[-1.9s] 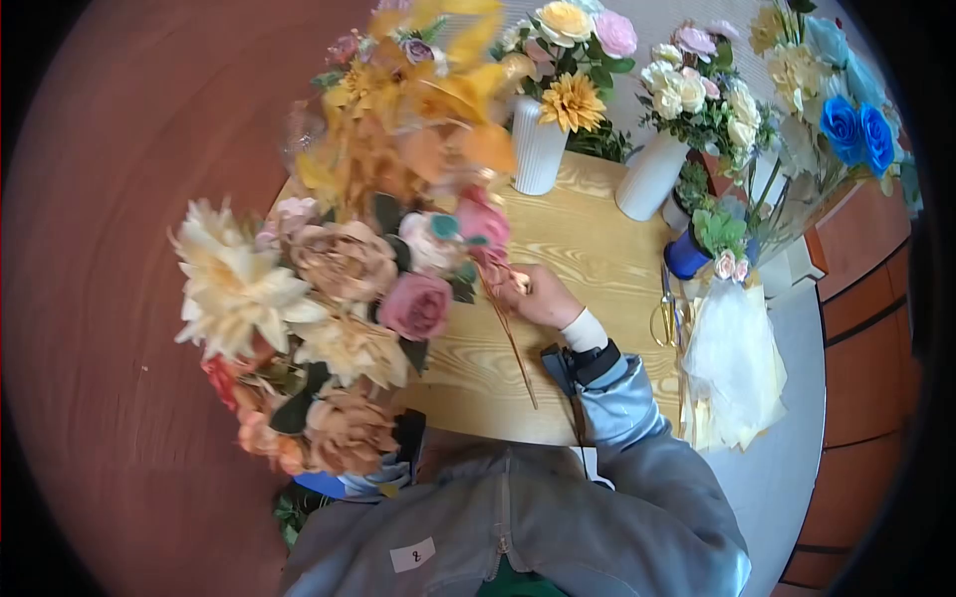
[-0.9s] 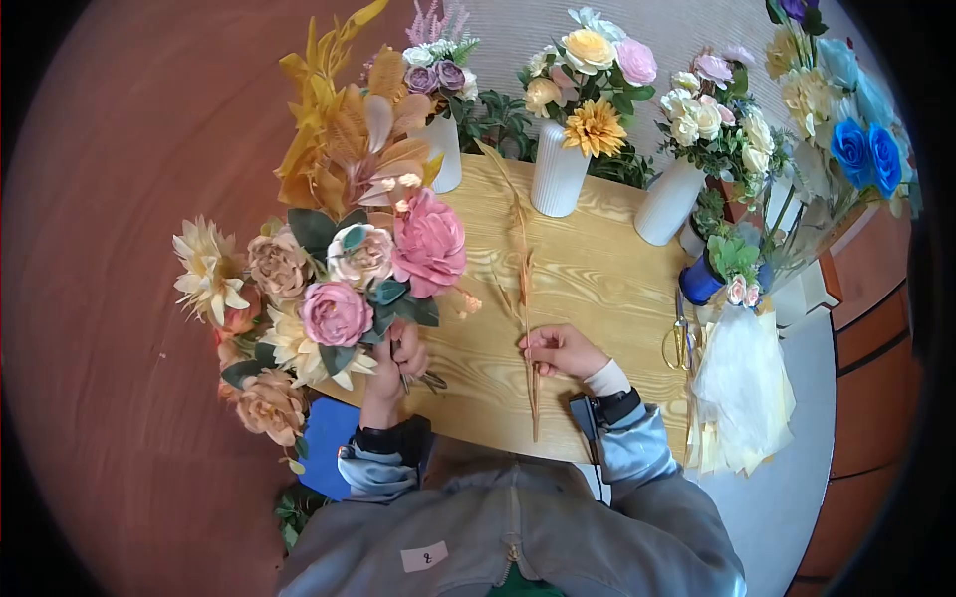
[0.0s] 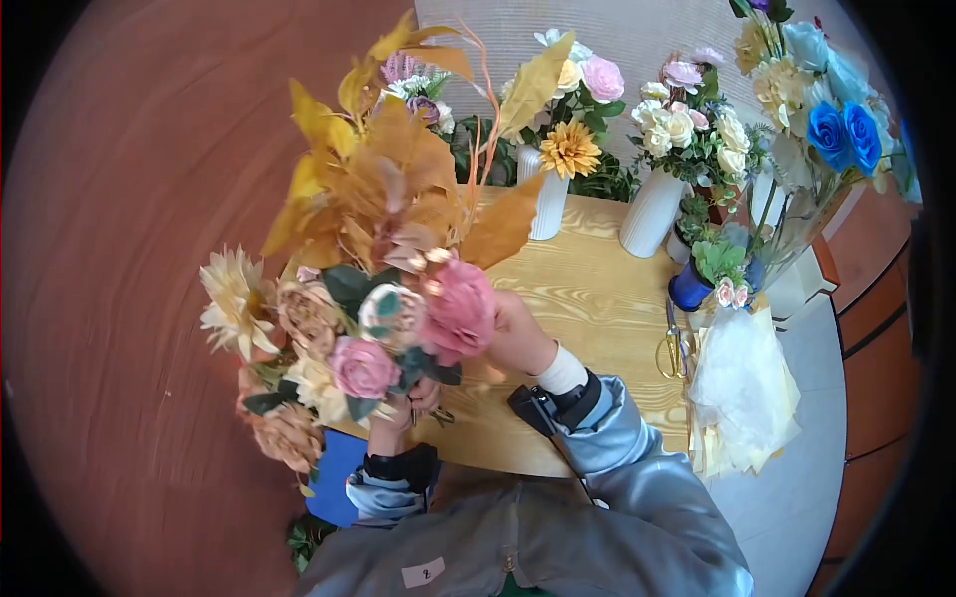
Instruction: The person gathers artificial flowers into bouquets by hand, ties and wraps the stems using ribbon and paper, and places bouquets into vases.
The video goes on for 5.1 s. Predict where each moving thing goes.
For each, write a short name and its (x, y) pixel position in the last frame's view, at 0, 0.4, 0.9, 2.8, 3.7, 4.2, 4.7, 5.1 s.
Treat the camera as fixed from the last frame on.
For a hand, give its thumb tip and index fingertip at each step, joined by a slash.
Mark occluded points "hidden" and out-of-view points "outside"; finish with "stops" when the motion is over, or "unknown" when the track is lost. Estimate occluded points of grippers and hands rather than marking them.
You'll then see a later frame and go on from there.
bouquet of pink and cream flowers with yellow leaves: (366, 284) (397, 298) (406, 303) (470, 296) (490, 300) (492, 291) (482, 283) (465, 276)
orange stem with long leaves: (485, 172) (488, 103) (454, 74) hidden hidden hidden hidden hidden
left hand: (403, 361)/(433, 384) (411, 349)/(439, 370) (405, 318)/(432, 336) (453, 391)/(467, 376) (450, 376)/(445, 358) (486, 392)/(468, 362) (489, 388)/(485, 362) (472, 375)/(486, 389)
right hand: (450, 329)/(439, 312) (473, 326)/(458, 294) (467, 347)/(458, 311) (492, 413)/(484, 379) (495, 401)/(486, 375) (498, 384)/(487, 362) (500, 385)/(487, 369) (478, 375)/(462, 354)

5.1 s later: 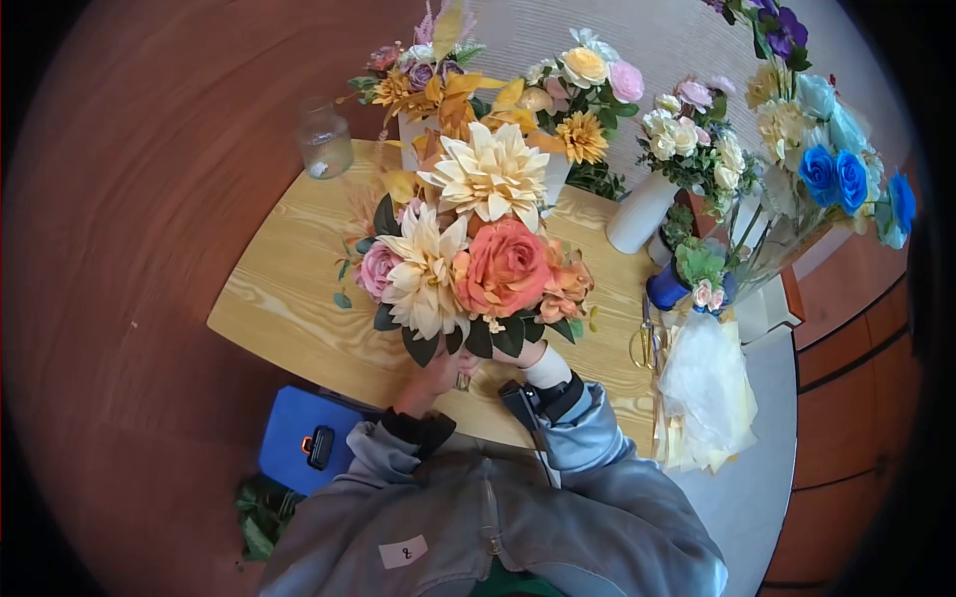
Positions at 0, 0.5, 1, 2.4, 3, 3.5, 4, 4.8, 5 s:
bouquet of pink and cream flowers with yellow leaves: (471, 231) (455, 246) (518, 255) (461, 253) (441, 247) (483, 237) (500, 245) (503, 235) (493, 233)
thin blue ribbon tie: hidden hidden hidden hidden hidden (676, 341) (668, 329) (656, 312) (646, 316)
left hand: (462, 330)/(473, 348) (460, 356)/(457, 328) (464, 385)/(477, 369) (466, 357)/(456, 330) (443, 350)/(435, 329) (476, 359)/(482, 346) (488, 361)/(487, 352) (483, 343)/(488, 350) (474, 344)/(477, 349)
right hand: (470, 330)/(457, 307) (525, 306)/(526, 275) (547, 334)/(541, 305) (521, 344)/(511, 321) (500, 346)/(492, 324) (516, 332)/(516, 297) (640, 323)/(642, 318) (649, 334)/(652, 335) (644, 315)/(649, 313)

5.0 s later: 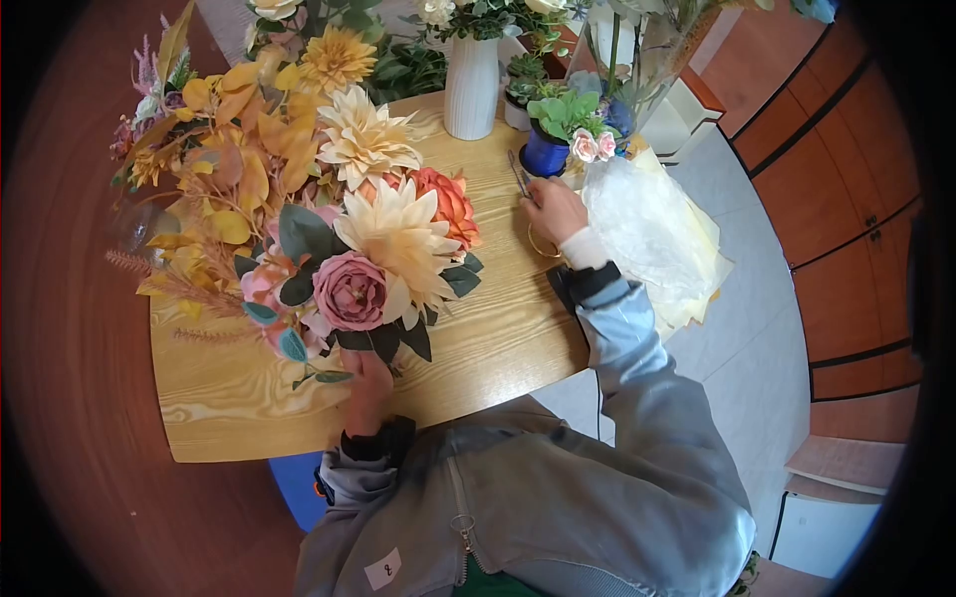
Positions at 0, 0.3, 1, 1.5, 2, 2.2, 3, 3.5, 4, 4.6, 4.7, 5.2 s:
bouquet of pink and cream flowers with yellow leaves: (311, 216) (312, 217) (303, 230) (302, 246) (275, 279) (265, 281) (329, 319) (212, 321) (197, 316) (199, 327) (200, 328) (211, 326)
thin blue ribbon tie: (521, 211) (496, 238) (413, 329) (363, 351) (357, 357) (379, 336) hidden hidden (227, 400) (221, 394) (222, 393) (238, 380)
left hand: (359, 339)/(368, 340) (357, 339)/(365, 341) (350, 322)/(375, 332) (342, 339)/(357, 344) (323, 367)/(334, 365) (319, 377)/(324, 372) (358, 427)/(363, 409) (280, 398)/(303, 399) (251, 374)/(272, 380) (249, 369)/(265, 367) (250, 369)/(266, 369) (257, 366)/(275, 368)
right hand: (528, 200)/(535, 194) (522, 195)/(531, 190) (426, 330)/(429, 323) (403, 331)/(407, 323) (415, 312)/(423, 309) (423, 299)/(427, 300) (430, 338)/(413, 315) (322, 334)/(304, 322) (269, 353)/(267, 347) (257, 352)/(263, 354) (258, 350)/(265, 353) (276, 347)/(280, 348)

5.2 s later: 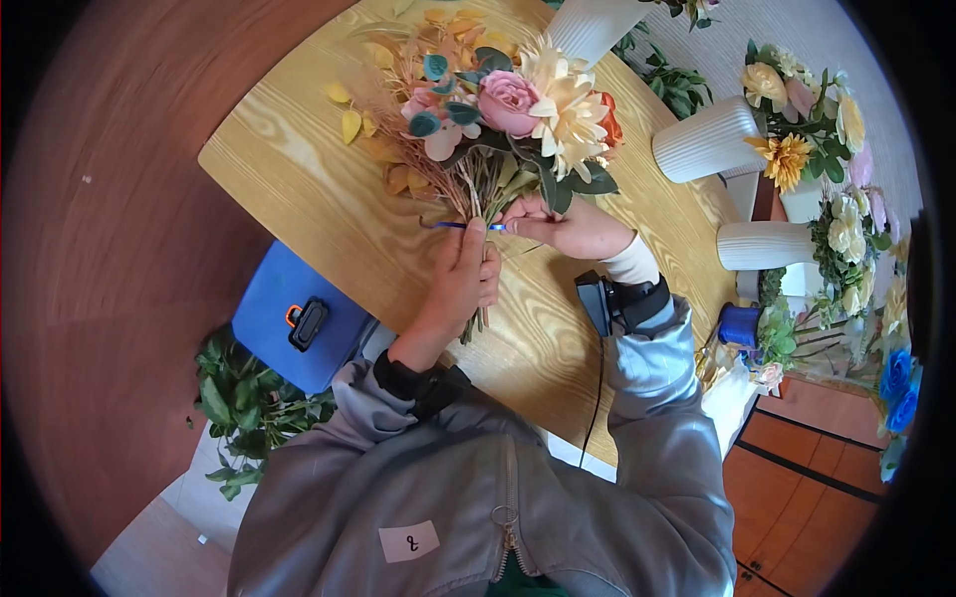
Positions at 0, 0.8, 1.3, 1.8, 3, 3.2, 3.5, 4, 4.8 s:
bouquet of pink and cream flowers with yellow leaves: (478, 122) (483, 127) (482, 125) (485, 127) (514, 130) (508, 126) (514, 127) (519, 126) (457, 121)
thin blue ribbon tie: (475, 225) (466, 225) (450, 233) (455, 230) (476, 226) (474, 224) (480, 226) (480, 228) (439, 227)
left hand: (478, 220)/(492, 245) (486, 231)/(495, 246) (489, 236)/(498, 247) (478, 226)/(497, 251) (480, 232)/(501, 282) (479, 233)/(498, 280) (484, 245)/(496, 281) (486, 242)/(506, 282) (440, 217)/(463, 254)
right hand: (512, 227)/(509, 230) (480, 211)/(487, 218) (466, 220)/(475, 220) (463, 209)/(463, 205) (482, 210)/(458, 223) (490, 208)/(452, 229) (484, 213)/(477, 230) (479, 221)/(473, 231) (500, 207)/(498, 225)

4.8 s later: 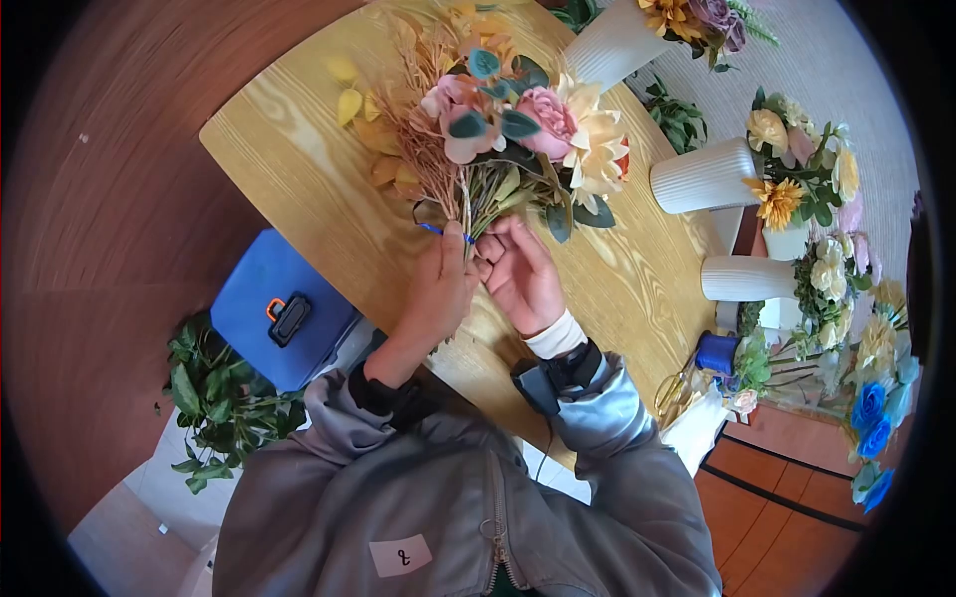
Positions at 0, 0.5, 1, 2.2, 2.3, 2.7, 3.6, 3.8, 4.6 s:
bouquet of pink and cream flowers with yellow leaves: (478, 131) (480, 136) (490, 135) (495, 141) (492, 140) (495, 142) (500, 145) (500, 146) (468, 140)
thin blue ribbon tie: (448, 234) (462, 238) (484, 235) (483, 242) (484, 243) (486, 246) (465, 237) (469, 238) (473, 243)
left hand: (450, 224)/(467, 263) (469, 242)/(476, 243) (486, 255)/(490, 256) (497, 254)/(495, 261) (494, 254)/(494, 266) (494, 256)/(491, 270) (507, 272)/(506, 256) (505, 273)/(500, 255) (484, 261)/(459, 232)
right hand: (510, 221)/(507, 238) (466, 241)/(459, 231) (494, 206)/(488, 235) (516, 258)/(525, 270) (515, 257)/(524, 271) (522, 261)/(532, 278) (482, 254)/(500, 254) (481, 246)/(496, 250) (477, 219)/(484, 251)

